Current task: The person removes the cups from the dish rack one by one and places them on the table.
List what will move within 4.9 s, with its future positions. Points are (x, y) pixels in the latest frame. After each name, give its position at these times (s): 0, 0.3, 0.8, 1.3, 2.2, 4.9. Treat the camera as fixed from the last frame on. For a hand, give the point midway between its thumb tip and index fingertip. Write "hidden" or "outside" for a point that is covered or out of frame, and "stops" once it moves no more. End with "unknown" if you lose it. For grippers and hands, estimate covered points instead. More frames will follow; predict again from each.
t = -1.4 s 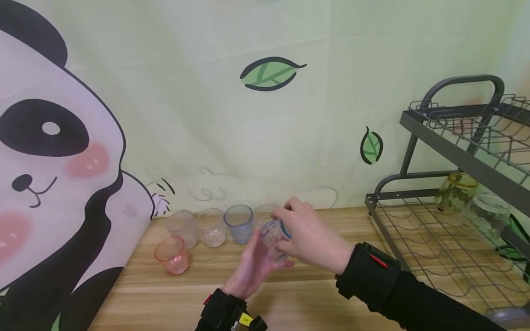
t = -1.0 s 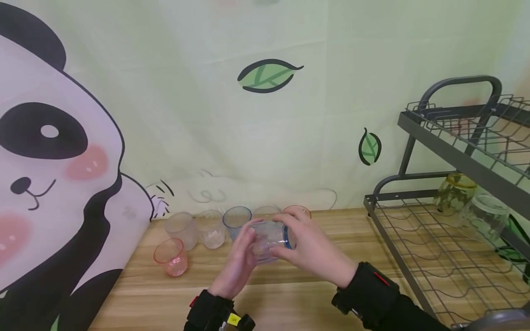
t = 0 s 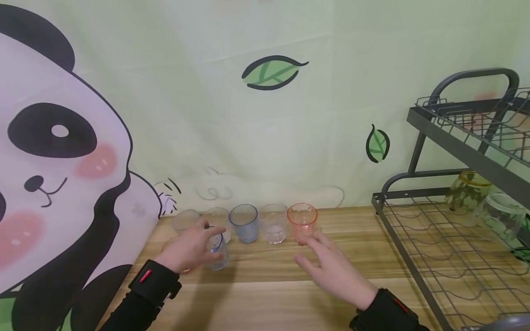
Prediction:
left hand: (226, 237) (223, 238) (222, 239) (227, 236) (254, 231) (265, 271)
right hand: (290, 241) (289, 246) (286, 250) (286, 253) (347, 200) unknown

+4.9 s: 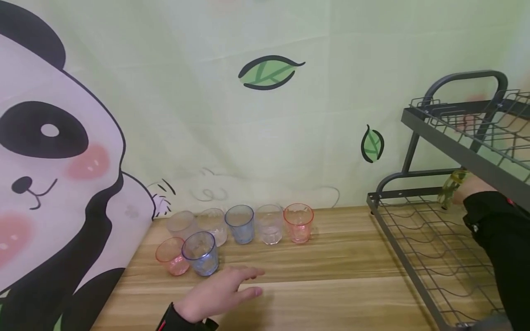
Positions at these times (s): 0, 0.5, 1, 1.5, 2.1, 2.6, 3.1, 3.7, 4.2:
clear glass cup: hidden (407, 189) (352, 202) (316, 232) (295, 242) (285, 239) (280, 243) (270, 248) (248, 240)
left hand: (262, 271) (271, 267) (283, 250) (282, 227) (281, 227) (274, 225) (268, 228) (256, 229) (248, 229)

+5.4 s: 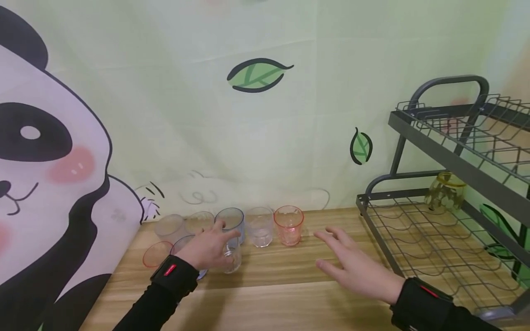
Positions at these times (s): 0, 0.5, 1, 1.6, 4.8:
left hand: (237, 240) (242, 239) (246, 225) (275, 245) (291, 264)
right hand: (306, 240) (305, 244) (314, 230) (355, 187) unknown

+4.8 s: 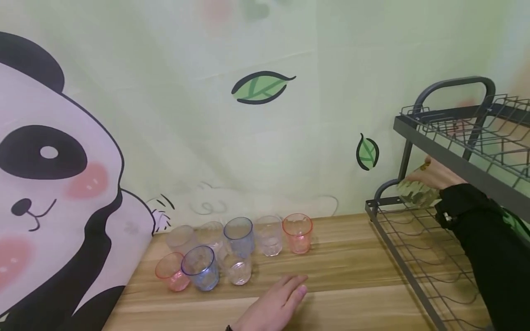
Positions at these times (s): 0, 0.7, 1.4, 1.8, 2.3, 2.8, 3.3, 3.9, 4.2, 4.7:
yellow glass cup: hidden (358, 216) (317, 251) (297, 261) (293, 260) (274, 258) (266, 251) (269, 252) (269, 255) (267, 259)
left hand: (301, 272) (301, 268) (285, 251) (284, 254) (281, 252) (274, 247) (277, 242) (275, 238) (275, 241) (276, 243)

